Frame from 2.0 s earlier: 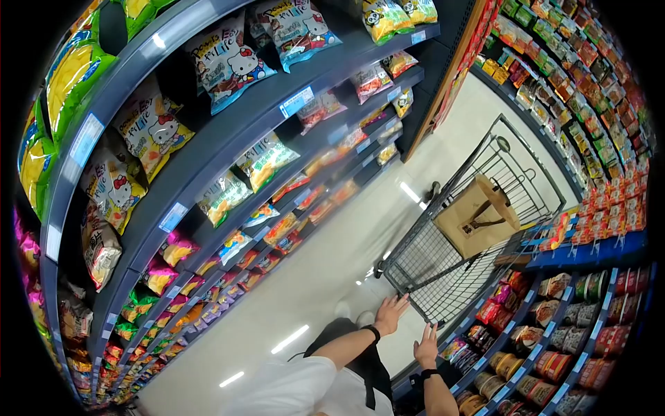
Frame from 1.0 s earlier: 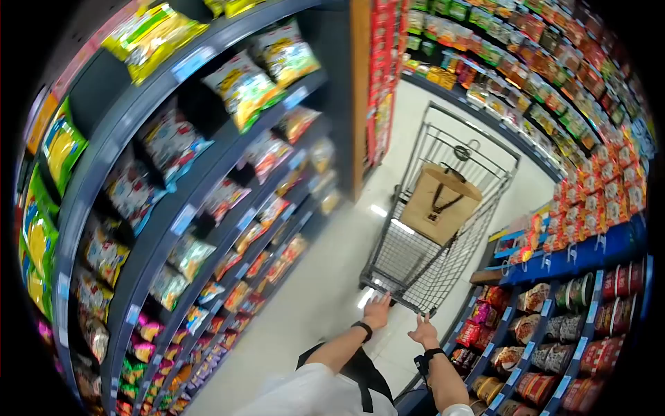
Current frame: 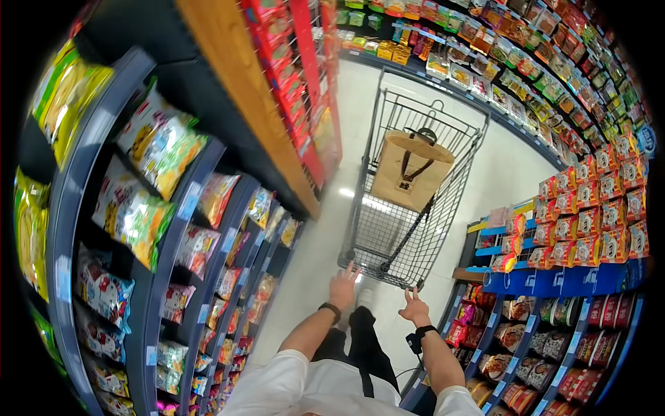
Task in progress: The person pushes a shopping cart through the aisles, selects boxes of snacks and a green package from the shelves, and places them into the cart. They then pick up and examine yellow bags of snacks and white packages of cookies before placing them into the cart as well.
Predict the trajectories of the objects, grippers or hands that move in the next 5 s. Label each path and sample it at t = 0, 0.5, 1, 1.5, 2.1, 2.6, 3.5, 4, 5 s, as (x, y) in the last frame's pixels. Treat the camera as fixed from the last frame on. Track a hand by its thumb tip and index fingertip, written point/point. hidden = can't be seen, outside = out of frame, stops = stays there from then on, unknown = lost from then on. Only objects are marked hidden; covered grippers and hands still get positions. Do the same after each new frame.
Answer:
metal shopping cart: (405, 192) (412, 146) (403, 98) (383, 71) (349, 53) (317, 45) (269, 49) (238, 58) (189, 90)
left hand: (350, 287)/(358, 269) (363, 236)/(366, 214) (377, 173)/(375, 155) (390, 130)/(381, 118) (388, 97)/(371, 88) (359, 76)/(343, 72) (317, 59)/(302, 62) (284, 62)/(272, 65) (240, 66)/(229, 76)
right hand: (399, 313)/(407, 288) (421, 257)/(424, 236) (434, 185)/(429, 168) (437, 129)/(427, 120) (416, 83)/(404, 79) (382, 63)/(371, 62) (331, 45)/(319, 48) (296, 45)/(285, 49) (237, 57)/(229, 66)

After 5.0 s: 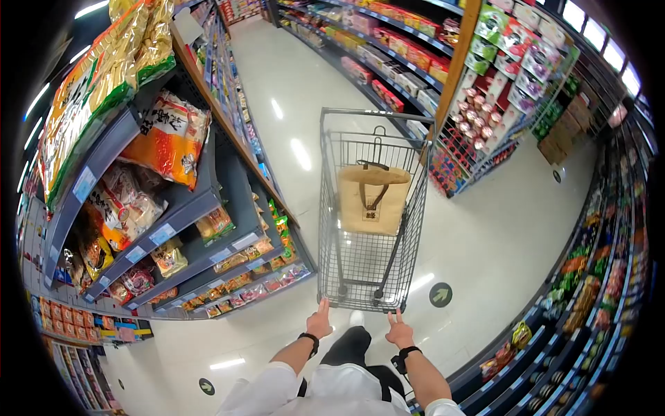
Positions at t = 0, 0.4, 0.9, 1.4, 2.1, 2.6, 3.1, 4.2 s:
metal shopping cart: (371, 215) (361, 175) (347, 140) (333, 113) (315, 92) (305, 80) (293, 75) (284, 75)
left hand: (330, 328)/(326, 300) (341, 281)/(334, 256) (351, 223)/(337, 204) (343, 181)/(330, 166) (329, 137)/(318, 130) (318, 111)/(309, 105) (305, 102)/(296, 97) (267, 100)/(263, 105)
right hand: (389, 335)/(390, 312) (401, 279)/(398, 259) (400, 213)/(393, 197) (388, 167)/(381, 156) (366, 119)/(360, 115) (352, 95)/(345, 94) (338, 88)/(332, 88) (304, 96)/(300, 100)

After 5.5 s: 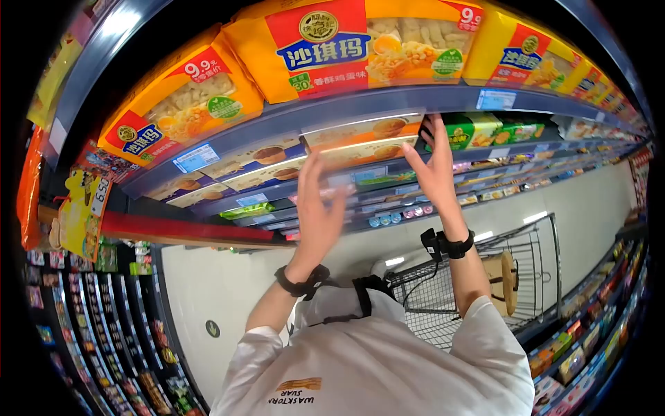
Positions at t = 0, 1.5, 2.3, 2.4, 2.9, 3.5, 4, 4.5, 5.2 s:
orange and white cake box: (362, 132) (427, 286) (436, 308) (431, 304) (416, 305) stops
left hand: (339, 186)/(326, 156) (392, 263)/(402, 248) (441, 293)/(431, 286) (429, 290)/(425, 283) (414, 299)/(411, 292) (405, 296)/(406, 289) (258, 255)/(261, 246) (261, 223)/(261, 207) (351, 190)/(335, 161)
right hand: (406, 146)/(433, 109) (451, 309)/(453, 305) (436, 319)/(432, 324) (435, 314)/(430, 322) (413, 312)/(412, 316) (433, 294)/(433, 288) (297, 244)/(300, 231) (334, 162)/(344, 144) (397, 133)/(417, 122)

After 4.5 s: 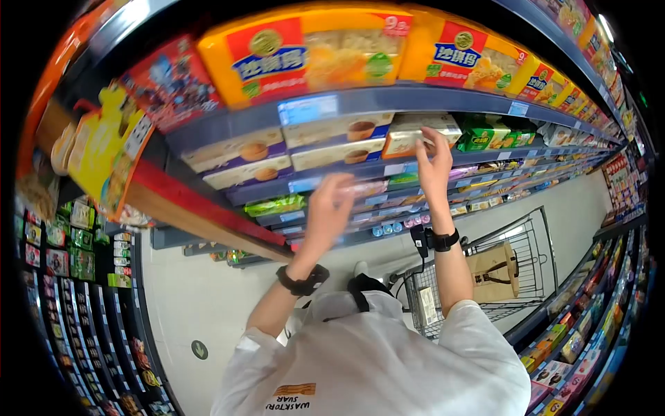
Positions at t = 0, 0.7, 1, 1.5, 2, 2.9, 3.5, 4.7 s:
orange and white cake box: (418, 137) (419, 141) (423, 141) (447, 158) (456, 278) (454, 297) (441, 299) hidden
left hand: (352, 192)/(351, 177) (418, 172)/(410, 145) (425, 169)/(413, 143) (439, 206)/(415, 166) (434, 287)/(436, 258) (455, 292)/(455, 285) (439, 292)/(437, 284) (317, 225)/(315, 213)
right hand: (420, 141)/(425, 129) (448, 130)/(456, 124) (450, 133)/(458, 126) (477, 168)/(492, 154) (466, 300)/(480, 297) (463, 306)/(458, 313) (443, 311)/(441, 317) (379, 208)/(379, 199)

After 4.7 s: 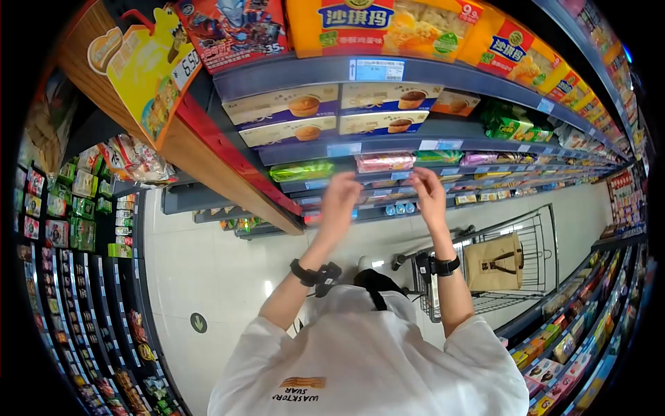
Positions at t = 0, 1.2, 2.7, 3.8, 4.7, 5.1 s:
blue and white cake box: (390, 97) (403, 102) (517, 330) (475, 279) (459, 281) (459, 281)
left hand: (358, 190)/(355, 177) (377, 137)/(356, 111) (509, 329)/(512, 312) (474, 268)/(472, 261) (458, 278)/(455, 277) (449, 285)/(450, 285)
right hand: (417, 179)/(416, 171) (447, 102)/(445, 92) (513, 347)/(522, 340) (478, 288)/(476, 297) (469, 298)/(465, 297) (458, 293)/(455, 288)

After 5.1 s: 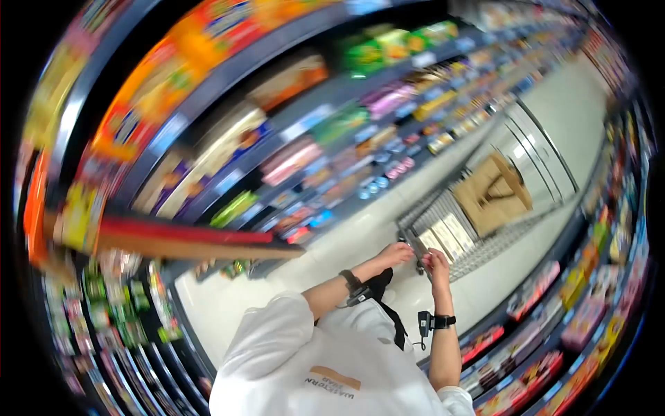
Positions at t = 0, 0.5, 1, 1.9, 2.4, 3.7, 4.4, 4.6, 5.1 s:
blue and white cake box: (231, 140) (231, 140) (230, 140) (243, 130) (327, 185) (491, 280) (487, 205) (481, 209) (475, 219)
left hand: (410, 253)/(414, 251) (258, 219)/(256, 209) (216, 189)/(199, 177) (238, 180)/(210, 171) (303, 227)/(278, 198) (460, 270)/(467, 267) (471, 195)/(463, 192) (474, 196)/(467, 194) (473, 209)/(466, 203)
right hand: (434, 255)/(428, 251) (282, 207)/(279, 202) (246, 133)/(257, 114) (261, 129)/(274, 102) (350, 210)/(376, 181) (499, 329)/(520, 315) (497, 230)/(507, 225) (486, 230)/(492, 232) (478, 231)/(483, 239)

